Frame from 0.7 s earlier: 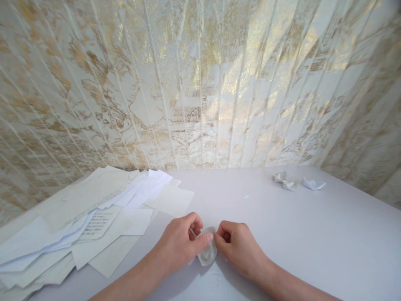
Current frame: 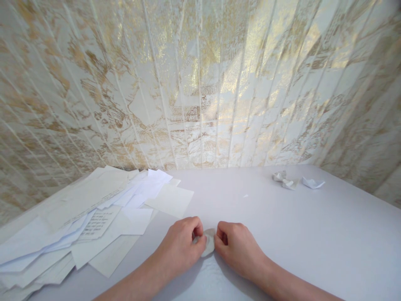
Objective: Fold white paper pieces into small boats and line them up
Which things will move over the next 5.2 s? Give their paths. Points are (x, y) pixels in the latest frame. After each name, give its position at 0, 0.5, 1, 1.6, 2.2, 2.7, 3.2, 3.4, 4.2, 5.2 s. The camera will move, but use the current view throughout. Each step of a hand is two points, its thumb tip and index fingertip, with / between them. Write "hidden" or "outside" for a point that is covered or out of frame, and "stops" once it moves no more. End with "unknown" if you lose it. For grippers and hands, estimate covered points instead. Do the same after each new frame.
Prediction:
off-white paper boat: (209, 243) (209, 243) (213, 244) (209, 242) (211, 238) (212, 237) (213, 234) (213, 234) (217, 222) (213, 248)
left hand: (202, 237)/(200, 241) (201, 237)/(202, 242) (199, 250)/(206, 248) (191, 241)/(199, 247) (198, 243)/(203, 249) (198, 242)/(206, 253) (200, 237)/(204, 248) (200, 239)/(206, 244) (212, 232)/(207, 244) (205, 237)/(202, 248)
right hand: (221, 238)/(221, 247) (221, 237)/(219, 244) (223, 230)/(226, 247) (225, 243)/(219, 247) (227, 235)/(226, 248) (224, 237)/(221, 248) (228, 235)/(222, 245) (229, 232)/(221, 240) (213, 239)/(214, 245) (219, 229)/(221, 240)

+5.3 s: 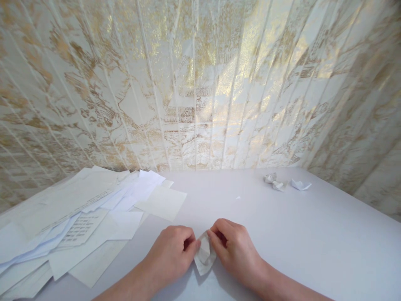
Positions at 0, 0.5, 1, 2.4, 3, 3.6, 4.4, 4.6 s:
off-white paper boat: (204, 254) (204, 258) (204, 256) (254, 208) (291, 191) (290, 196) stops
off-white paper sheet with writing on one side: (162, 202) (162, 202) (162, 202) (162, 202) (162, 202) (167, 203) (171, 198) (177, 221)
left hand: (197, 240)/(192, 255) (196, 242)/(194, 259) (193, 242)/(193, 257) (197, 246)/(201, 250) (190, 244)/(199, 245) (153, 219)/(173, 205) (161, 205)/(167, 184) (166, 214)/(179, 211)
right hand: (211, 231)/(214, 245) (212, 233)/(214, 246) (213, 235)/(215, 246) (256, 217)/(252, 223) (289, 199)/(286, 201) (213, 212)/(211, 219) (184, 194)/(180, 196) (191, 217)/(181, 220)

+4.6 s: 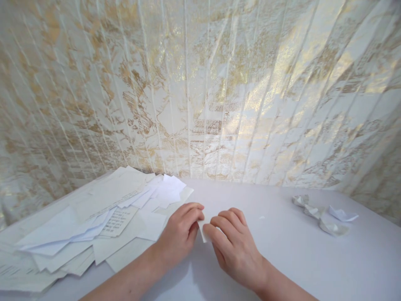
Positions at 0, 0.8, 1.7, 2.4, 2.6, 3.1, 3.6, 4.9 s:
off-white paper sheet with writing on one side: (202, 231) (220, 271) (215, 239) (221, 252) (221, 254) (223, 255) (223, 255) (226, 256)
left hand: (191, 222)/(204, 220) (202, 278)/(215, 271) outside/(224, 256) (211, 286)/(211, 234) (202, 262)/(201, 224) outside/(225, 264) outside/(224, 264) (209, 278)/(222, 262)
right hand: (216, 229)/(206, 231) (241, 282)/(226, 288) (233, 245)/(231, 246) (237, 253)/(238, 262) (239, 253)/(240, 263) (237, 253)/(238, 263) (238, 253)/(238, 263) (247, 252)/(241, 240)

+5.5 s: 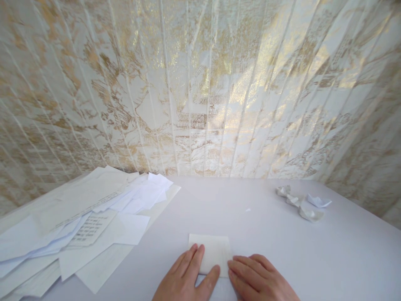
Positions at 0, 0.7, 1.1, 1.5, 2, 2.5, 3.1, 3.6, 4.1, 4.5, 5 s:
off-white paper sheet with writing on one side: (210, 253) (209, 253) (207, 254) (207, 255) (207, 255) (205, 255) (206, 252) (207, 253) (207, 245) (207, 253) (209, 263)
left hand: (206, 281)/(210, 260) (199, 287)/(214, 268) (178, 291)/(194, 271) (182, 277)/(190, 269) (193, 278)/(201, 275) (190, 272)/(197, 277) (190, 278)/(203, 271) (194, 268)/(200, 279) (194, 287)/(209, 266) (193, 270)/(202, 281) (197, 272)/(194, 282)
right hand: outside/(228, 274) outside/(214, 262) outside/(214, 260) outside/(215, 261) outside/(212, 254) (229, 270)/(217, 271) (209, 280)/(210, 282) (224, 275)/(215, 287) (218, 271)/(217, 288) (214, 291)/(212, 274) (224, 267)/(226, 281)

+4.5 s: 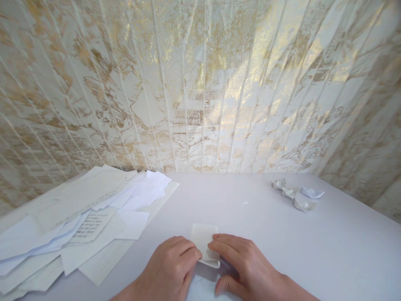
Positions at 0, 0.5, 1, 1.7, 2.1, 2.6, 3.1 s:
off-white paper sheet with writing on one side: (205, 244) (208, 254) (207, 258) (206, 250) (207, 249) (207, 247) (204, 248)
left hand: (192, 260)/(201, 270) (196, 262)/(194, 271) (194, 269)/(199, 251) (200, 250)/(198, 264) (199, 252)/(196, 267) (197, 255)/(198, 266) (197, 266)/(198, 275)
right hand: (212, 278)/(210, 263) (222, 256)/(224, 269) (219, 247)/(222, 261) (221, 253)/(219, 262) (217, 257)/(221, 265) (228, 262)/(223, 274) (219, 268)/(212, 274)

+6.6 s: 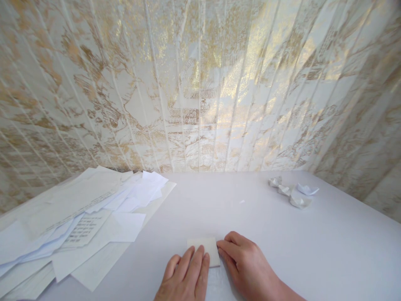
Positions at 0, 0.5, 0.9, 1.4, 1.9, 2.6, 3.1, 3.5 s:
off-white paper sheet with writing on one side: (205, 251) (205, 250) (204, 249) (203, 248) (204, 249) (202, 252) (204, 245) (206, 241)
right hand: (223, 246)/(219, 261) (224, 247)/(220, 260) (224, 246)/(219, 259) (219, 252)/(218, 249) (231, 250)/(224, 253) (219, 250)/(210, 248) (219, 257)/(216, 248) (219, 247)/(216, 238)

